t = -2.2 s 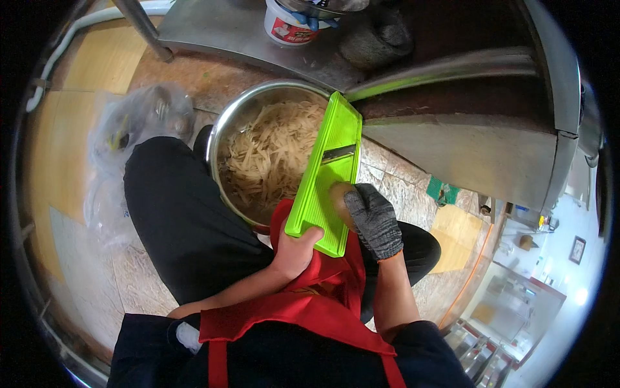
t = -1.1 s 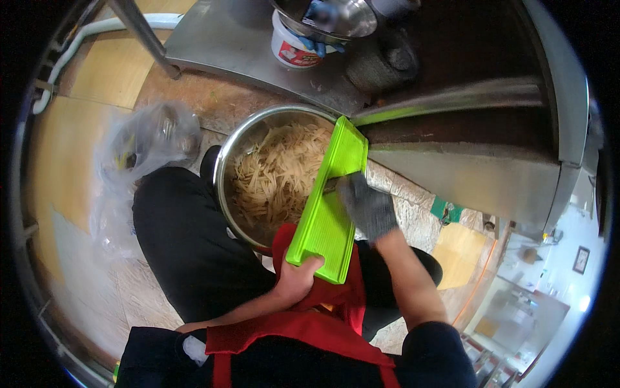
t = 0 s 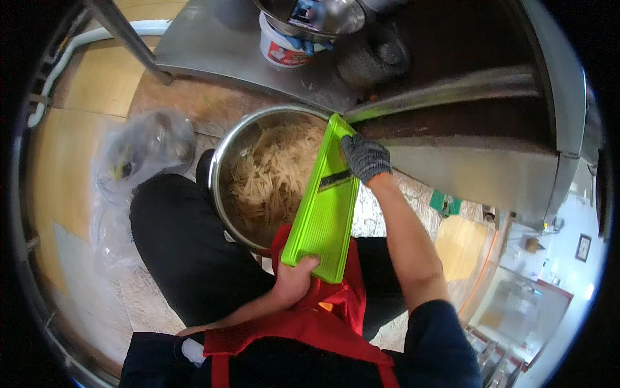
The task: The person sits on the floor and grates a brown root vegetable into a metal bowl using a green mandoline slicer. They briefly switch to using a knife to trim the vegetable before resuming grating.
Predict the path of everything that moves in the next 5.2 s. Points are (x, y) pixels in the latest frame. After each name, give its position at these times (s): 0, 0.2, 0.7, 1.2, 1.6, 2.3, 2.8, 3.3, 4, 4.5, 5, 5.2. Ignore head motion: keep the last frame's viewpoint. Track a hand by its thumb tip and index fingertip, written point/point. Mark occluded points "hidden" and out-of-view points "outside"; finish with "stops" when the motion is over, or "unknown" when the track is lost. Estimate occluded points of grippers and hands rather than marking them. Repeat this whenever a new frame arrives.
green mandoline slicer: (325, 199) (321, 198) (322, 203) (322, 201) (326, 199) (322, 200) (319, 200) (313, 201) (336, 205) (325, 200) (316, 201) (327, 202)
brown root vegetable piece: (339, 171) (340, 169) (344, 176) (343, 167) (348, 170) (357, 174) (338, 176) (326, 204) (337, 182) (344, 168) (333, 176) (347, 160)
left hand: (314, 258)/(315, 241) (313, 257)/(313, 242) (316, 257)/(318, 244) (318, 254)/(321, 242) (321, 255)/(323, 242) (322, 255)/(322, 240) (319, 256)/(319, 238) (311, 258)/(311, 244) (301, 250)/(304, 243) (310, 257)/(312, 245) (313, 255)/(314, 245) (320, 255)/(321, 242)
right hand: (348, 158)/(351, 153) (349, 173)/(349, 164) (351, 178)/(350, 168) (350, 168)/(353, 165) (351, 151)/(353, 145) (360, 164)/(356, 172) (347, 178)/(351, 173) (339, 197)/(338, 184) (342, 159)/(345, 158) (350, 170)/(351, 162) (344, 178)/(347, 169) (353, 161)/(356, 150)

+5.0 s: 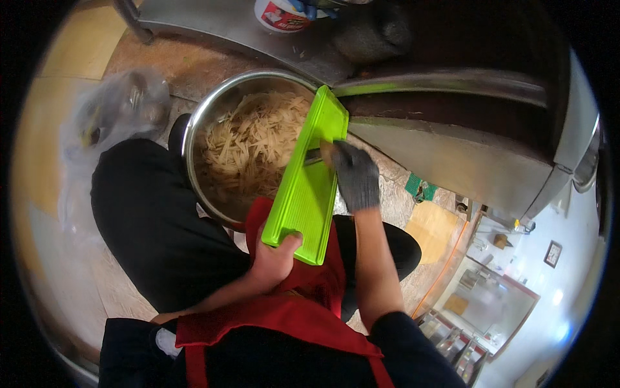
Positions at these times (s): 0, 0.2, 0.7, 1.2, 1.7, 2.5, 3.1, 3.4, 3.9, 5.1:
brown root vegetable piece: (326, 152) (342, 137) (343, 129) (343, 126) (346, 125) (340, 170) (339, 132) (318, 198) (319, 194) (313, 200)
left hand: (299, 234)/(301, 223) (307, 234)/(309, 220) (312, 235)/(314, 221) (312, 237)/(313, 220) (315, 237)/(316, 219) (315, 235)/(314, 214) (310, 237)/(312, 222) (303, 237)/(304, 221) stops
right hand: (338, 156)/(341, 146) (349, 139)/(352, 129) (346, 128)/(351, 122) (348, 127)/(354, 131) (342, 126)/(351, 130) (344, 172)/(349, 171) (345, 135)/(347, 144) (327, 196)/(333, 192) (332, 195)/(336, 190) (321, 206)/(326, 204)

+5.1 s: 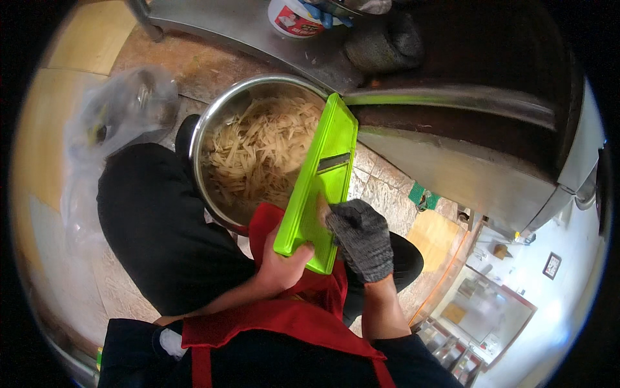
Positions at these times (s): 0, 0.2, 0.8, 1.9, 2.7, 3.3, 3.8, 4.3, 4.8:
green mandoline slicer: (319, 182) (321, 184) (323, 185) (323, 182) (318, 185) (320, 184) (325, 181) (325, 183) (336, 203)
brown root vegetable piece: (323, 210) (339, 144) hidden (331, 205) (340, 189) (341, 188) (347, 147) (293, 168) (132, 246)
left hand: (309, 243)/(310, 228) (310, 245)/(312, 232) (311, 247)/(312, 234) (310, 246)/(312, 223) (310, 244)/(310, 227) (311, 246)/(312, 230) (316, 243)/(317, 229) (318, 241)/(318, 226) (342, 229)/(339, 207)
right hand: (330, 216)/(336, 214) (343, 143)/(348, 155) (344, 149)/(344, 151) (335, 218)/(340, 202) (341, 188)/(350, 198) (345, 185)/(351, 195) (352, 149)/(355, 160) (348, 139)/(355, 145) (141, 242)/(133, 215)

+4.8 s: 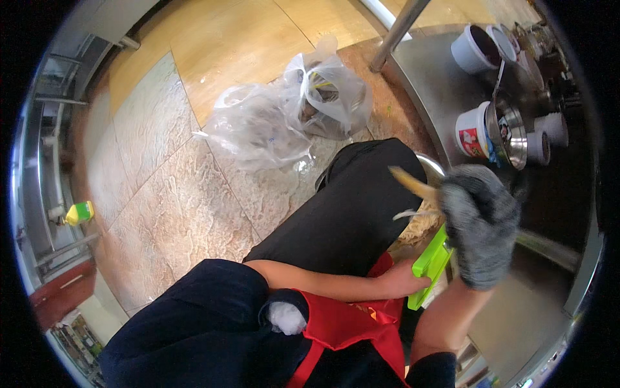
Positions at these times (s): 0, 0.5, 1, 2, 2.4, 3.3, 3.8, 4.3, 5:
green mandoline slicer: (432, 265) (433, 260) (434, 255) (403, 252) (397, 247) (395, 246) (387, 228) (384, 215) (375, 223)
empty clear plastic bag: (254, 126) (254, 126) (254, 126) (254, 126) (259, 123) (246, 103) (291, 1) (539, 239) (435, 314)
left hand: (427, 283)/(429, 270) (437, 282)/(445, 270) (426, 276)/(430, 266) (229, 112)/(212, 75) (230, 86)/(228, 79) (212, 96)/(210, 92) outside unknown
right hand: (447, 188)/(447, 176) (342, 132)/(337, 107) (476, 269)/(481, 261) (416, 261)/(412, 250) (406, 253)/(404, 247) (403, 255)/(405, 248) (394, 239)/(402, 236) (390, 227)/(399, 225) (397, 237)/(401, 233)

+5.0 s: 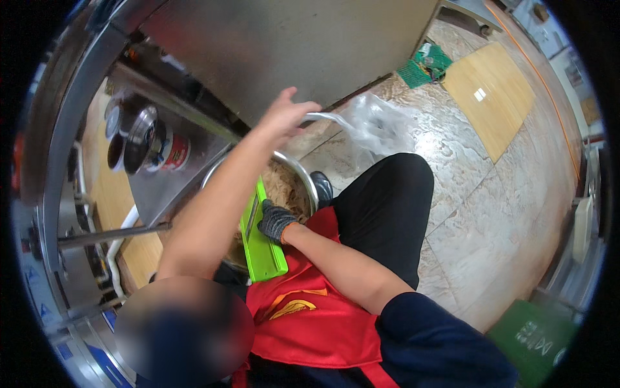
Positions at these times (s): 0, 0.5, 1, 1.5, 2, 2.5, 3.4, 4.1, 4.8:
green mandoline slicer: (260, 236) (272, 216) (281, 228) (287, 202) (245, 239) stops
empty clear plastic bag: (376, 126) (359, 131) stops
clear plastic bag of vegetables: (191, 254) (191, 254) (191, 254) (189, 241) (196, 254) (200, 253) (199, 255) (194, 267) (195, 279)
cleaver with wooden handle: hidden hidden hidden hidden hidden hidden (159, 277) (167, 283) (179, 256)
left hand: (320, 106)/(300, 92) (106, 244)/(104, 236) (156, 289)/(151, 286) (189, 266)/(187, 263) (184, 291)/(175, 284) (188, 292)/(185, 294) (179, 292)/(185, 296) (176, 292)/(182, 295) (182, 311)/(189, 311)
right hand: (263, 218)/(269, 204) (286, 211)/(284, 193) (292, 213)/(292, 211) (305, 205)/(309, 194) unknown

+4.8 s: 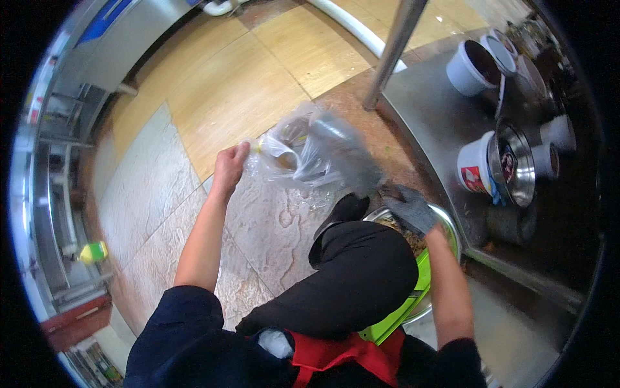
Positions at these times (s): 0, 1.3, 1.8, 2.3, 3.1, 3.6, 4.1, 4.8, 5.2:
green mandoline slicer: (405, 306) (405, 306) (405, 306) (405, 306) (405, 306) (408, 309) (417, 302) (455, 319) (458, 324)
clear plastic bag of vegetables: (295, 150) (317, 141) (317, 142) (340, 151) stops
whole round brown root vegetable: hidden hidden hidden (256, 127) (466, 329) (469, 323) (478, 372) (417, 285) (427, 284)
left hand: (248, 144)/(248, 155) (288, 171)/(285, 157) (290, 166)/(279, 148) (273, 134)/(263, 108) (448, 342)/(482, 308) (421, 290)/(424, 263) (421, 274)/(414, 279) (429, 302)/(437, 279) (433, 311)/(442, 292)
right hand: (391, 201)/(394, 188) outside unknown

